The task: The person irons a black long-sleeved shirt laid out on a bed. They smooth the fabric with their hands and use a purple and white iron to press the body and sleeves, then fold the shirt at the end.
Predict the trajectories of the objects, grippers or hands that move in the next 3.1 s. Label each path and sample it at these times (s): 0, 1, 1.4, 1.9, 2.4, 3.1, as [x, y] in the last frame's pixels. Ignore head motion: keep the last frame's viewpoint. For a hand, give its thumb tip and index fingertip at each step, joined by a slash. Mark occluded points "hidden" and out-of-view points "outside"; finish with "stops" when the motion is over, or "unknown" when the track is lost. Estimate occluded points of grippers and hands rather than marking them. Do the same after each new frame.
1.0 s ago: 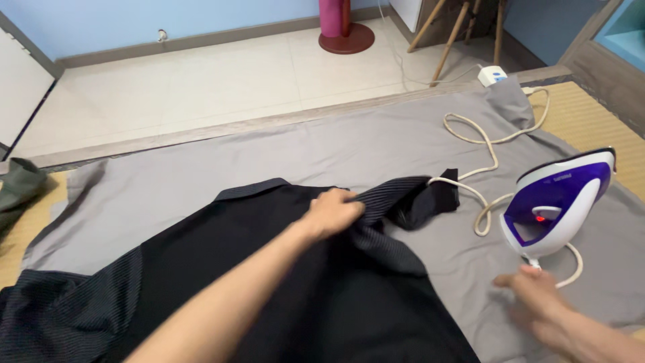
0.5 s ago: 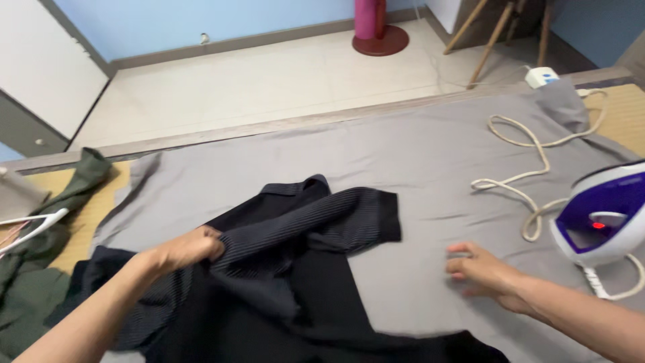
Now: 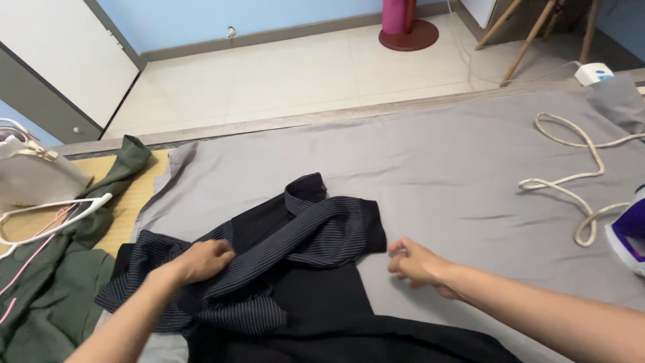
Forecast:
black long-sleeved shirt with striped sleeves: [277, 287] [266, 284] [267, 296] [281, 310] [281, 293] [304, 259]
left hand: [233, 255]/[232, 254] [299, 231]/[302, 225] [322, 268]/[333, 251] [330, 277]/[335, 272] [305, 237]/[317, 224] [224, 164]/[236, 155]
right hand: [392, 268]/[390, 253] [357, 231]/[351, 240] [357, 206]/[342, 186] [342, 263]/[328, 250] [350, 241]/[338, 226] [401, 108]/[394, 120]

